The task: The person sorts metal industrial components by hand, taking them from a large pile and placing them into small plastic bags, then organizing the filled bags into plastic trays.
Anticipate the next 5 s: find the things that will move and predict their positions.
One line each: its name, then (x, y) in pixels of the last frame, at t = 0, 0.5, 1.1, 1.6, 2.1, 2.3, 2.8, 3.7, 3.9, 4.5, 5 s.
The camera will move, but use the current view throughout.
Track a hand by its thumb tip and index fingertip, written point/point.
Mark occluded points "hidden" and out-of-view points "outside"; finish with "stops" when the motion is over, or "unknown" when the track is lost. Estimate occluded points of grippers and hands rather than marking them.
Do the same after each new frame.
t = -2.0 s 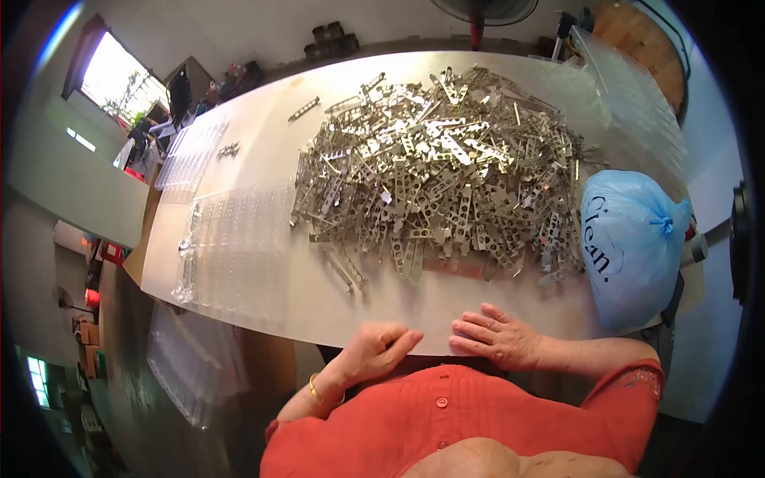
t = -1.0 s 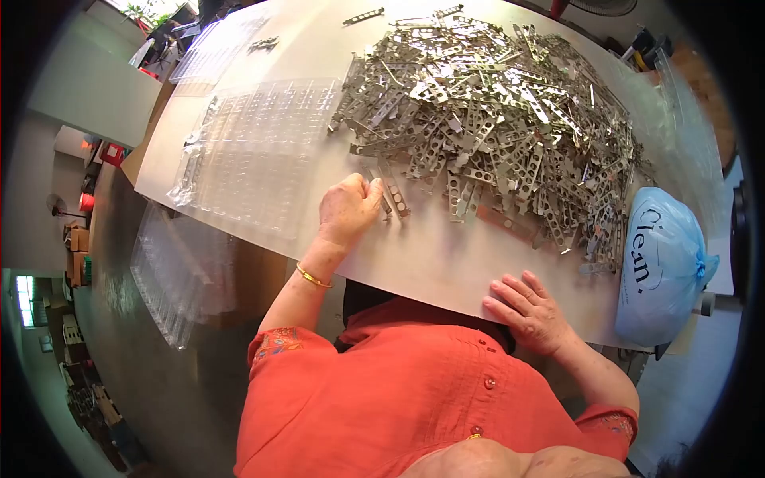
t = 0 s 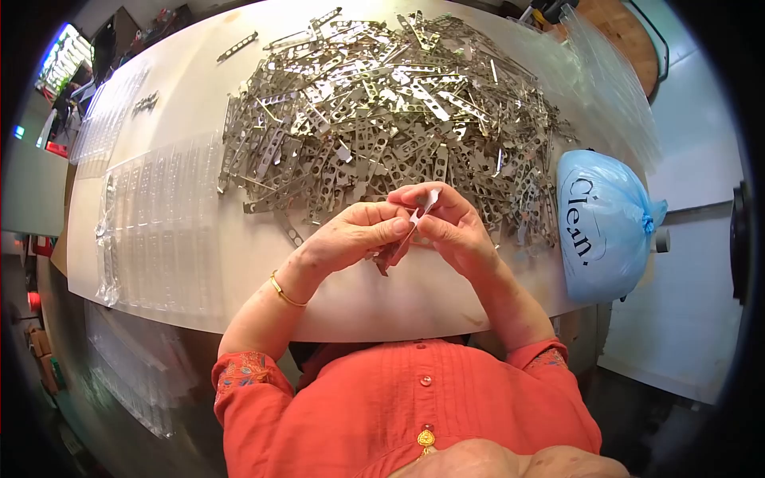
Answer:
perforated metal strip: (408, 232) (414, 221) (413, 220) (413, 220) (423, 212) (419, 207) (420, 218) (435, 217) (438, 193) (459, 139) (458, 142)
perforated metal strip: hidden hidden hidden hidden hidden hidden hidden (302, 175) (357, 144) (391, 132) (397, 130)
left hand: (405, 215)/(404, 242) (405, 213)/(411, 225) (408, 222)/(407, 224) (403, 224)/(408, 223) (415, 238)/(403, 229) (413, 232)/(403, 225) (405, 223)/(406, 231) (300, 165)/(297, 158) (341, 121)/(344, 124) (367, 135)/(372, 136) (376, 142)/(383, 144)
right hand: (425, 216)/(410, 197) (422, 196)/(426, 190) (428, 202)/(422, 188) (427, 203)/(425, 187) (435, 206)/(418, 180) (433, 207)/(419, 184) (437, 204)/(426, 204) (454, 192)/(440, 201) (450, 172)/(440, 181) (455, 123)/(455, 130) (443, 137)/(451, 138)

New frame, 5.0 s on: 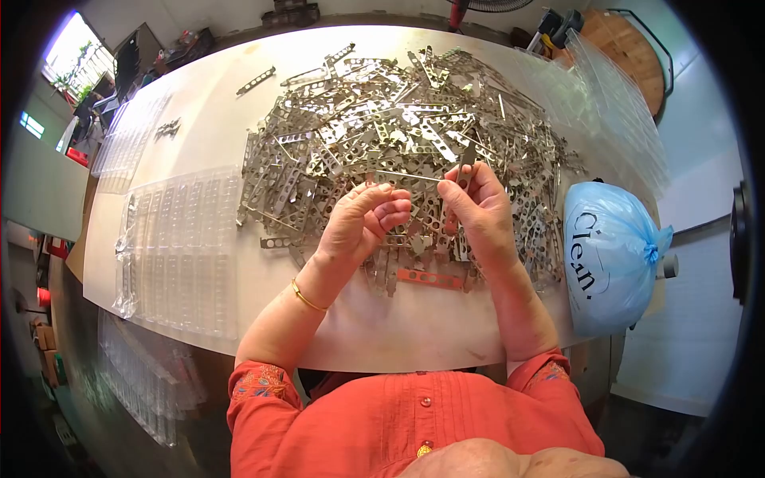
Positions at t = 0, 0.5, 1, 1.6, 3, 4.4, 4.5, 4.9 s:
perforated metal strip: (460, 186) (465, 201) (477, 193) (463, 193) (434, 217) (424, 228) stops
perforated metal strip: (403, 176) (430, 217) (421, 223) (409, 220) (401, 223) (411, 230) stops
left hand: (384, 187)/(390, 188) (417, 219)/(420, 219) (415, 221)/(417, 223) (406, 215)/(402, 217) (402, 204)/(407, 201) stops
right hand: (446, 183)/(453, 183) (456, 195)/(458, 190) (477, 167)/(467, 174) (463, 175)/(455, 182) (436, 204)/(435, 206) (424, 213)/(427, 217) stops

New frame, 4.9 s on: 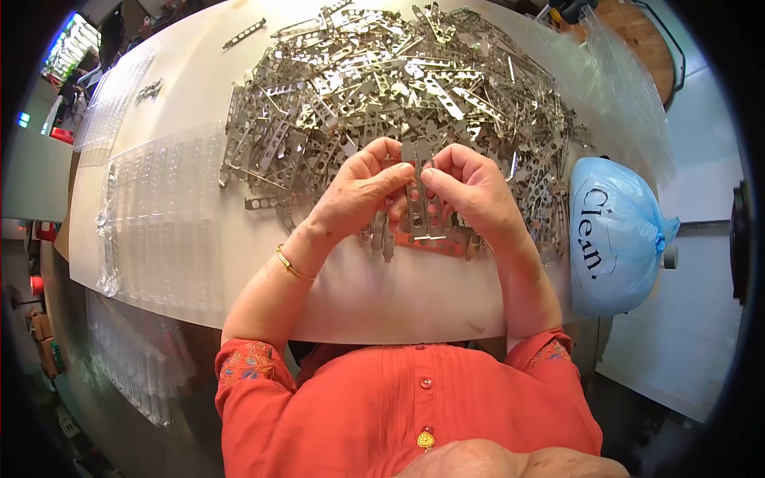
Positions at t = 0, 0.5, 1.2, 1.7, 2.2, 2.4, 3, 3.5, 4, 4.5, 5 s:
perforated metal strip: (430, 190) (430, 190) (429, 191) (429, 191) (429, 190) (436, 185) (425, 194) (418, 191) (412, 194) (409, 191) (431, 184)
perforated metal strip: (415, 191) (414, 192) (414, 192) (415, 192) (415, 191) (411, 188) (419, 196) (412, 186) (398, 185) (403, 183) (406, 185)
left hand: (408, 165)/(412, 158) (407, 165)/(409, 156) (407, 165)/(410, 155) (407, 166)/(411, 157) (410, 167)/(410, 161) (405, 161)/(407, 158) (412, 172)/(413, 182) (406, 163)/(411, 167) (402, 159)/(398, 130) (400, 157)/(404, 153) (395, 154)/(400, 151)
right hand: (430, 173)/(430, 177) (429, 172)/(430, 177) (428, 174)/(431, 178) (430, 174)/(432, 178) (429, 174)/(431, 179) (436, 167)/(437, 172) (431, 171)/(424, 167) (422, 180)/(427, 183) (421, 186)/(428, 194) (424, 179)/(426, 185) (435, 169)/(439, 174)

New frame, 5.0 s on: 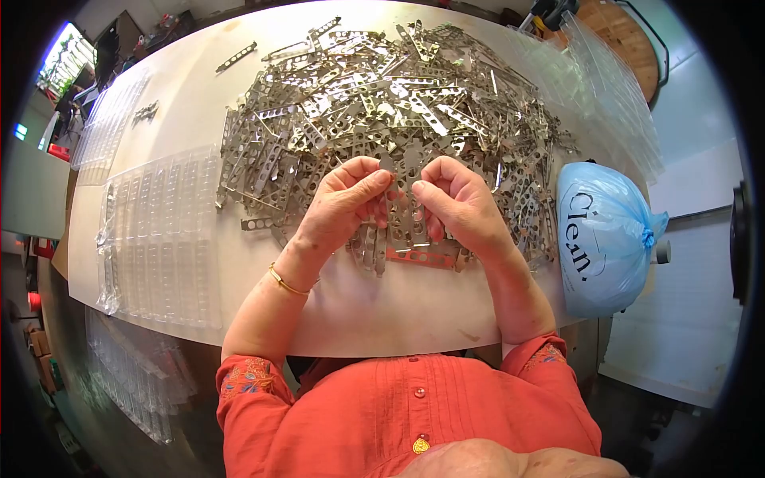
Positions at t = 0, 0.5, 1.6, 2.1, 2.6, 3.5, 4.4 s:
perforated metal strip: (393, 202) (395, 204) (396, 207) (395, 209) (395, 208) (394, 209) (403, 235)
left hand: (381, 173)/(386, 170) (382, 174)/(389, 172) (384, 174)/(390, 176) (384, 174)/(390, 176) (384, 175)/(391, 175) (382, 174)/(390, 175) (404, 201)/(402, 203)

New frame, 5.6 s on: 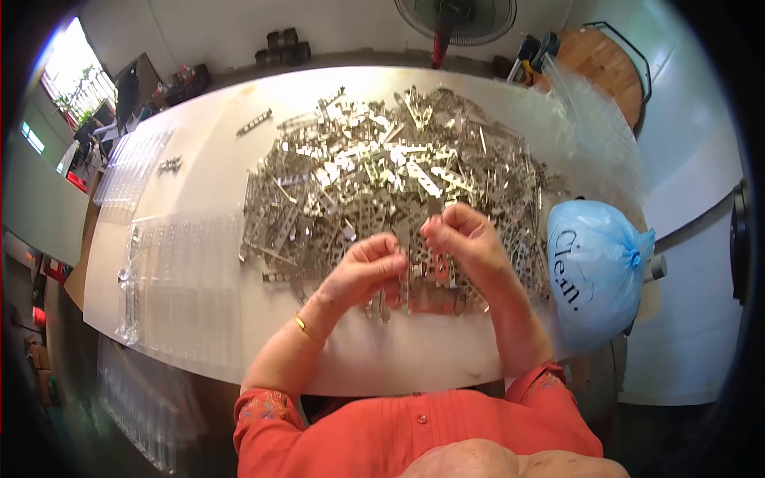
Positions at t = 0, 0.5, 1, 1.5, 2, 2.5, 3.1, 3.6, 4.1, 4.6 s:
perforated metal strip: (438, 241) (411, 254) (405, 259) (402, 265) (402, 262) (391, 261) (394, 255) (394, 253) (400, 278) (410, 276)
perforated metal strip: (404, 268) (397, 258) (395, 265) (395, 268) (394, 264) (386, 260) (390, 255) (389, 254) (397, 277) (407, 276)
left hand: (400, 256)/(400, 256) (390, 242)/(393, 246) (390, 244)/(394, 250) (392, 247)/(397, 255) (392, 244)/(397, 250) (384, 233)/(386, 244) (387, 238)/(388, 247) (385, 242)/(388, 247) (398, 261)/(395, 267) (414, 266)/(422, 263)
right hand: (433, 224)/(441, 235) (415, 238)/(419, 250) (407, 247)/(415, 254) (407, 249)/(404, 231) (409, 249)/(406, 214) (396, 310)/(394, 207) (398, 303)/(401, 200) (400, 302)/(403, 198) (412, 261)/(403, 233) (423, 257)/(421, 250)

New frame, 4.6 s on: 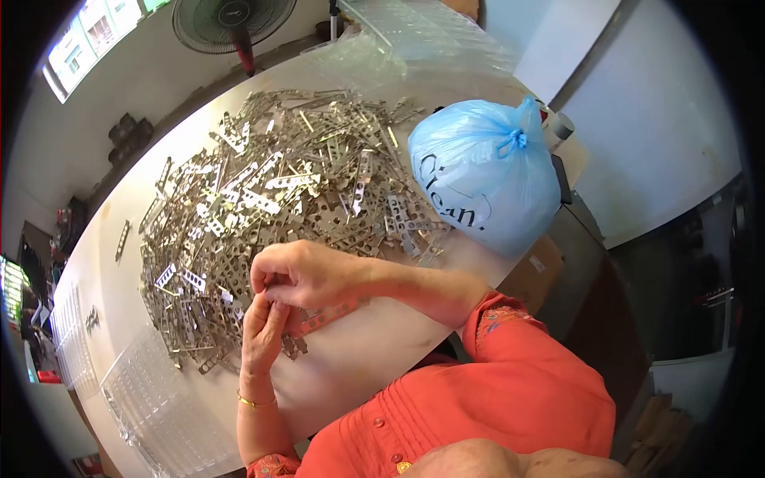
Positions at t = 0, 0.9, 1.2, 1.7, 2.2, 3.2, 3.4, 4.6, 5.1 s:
perforated metal strip: (280, 313) (280, 309) (290, 312) (291, 313) (294, 316) (298, 317) stops
perforated metal strip: (277, 314) (277, 312) (287, 314) (289, 316) (292, 319) (297, 319) stops
left hand: (282, 299)/(291, 290) (284, 297)/(291, 307) (293, 298)/(300, 309) (296, 300)/(305, 309) (302, 302)/(308, 315) (306, 302)/(312, 314) stops
right hand: (273, 294)/(267, 289) (506, 153)/(505, 151) (501, 175)/(503, 168) (500, 153)/(502, 151) (497, 157)/(503, 161) (498, 136)/(507, 130) (500, 136)/(506, 136) (497, 163)/(504, 162) (504, 164)/(509, 168)

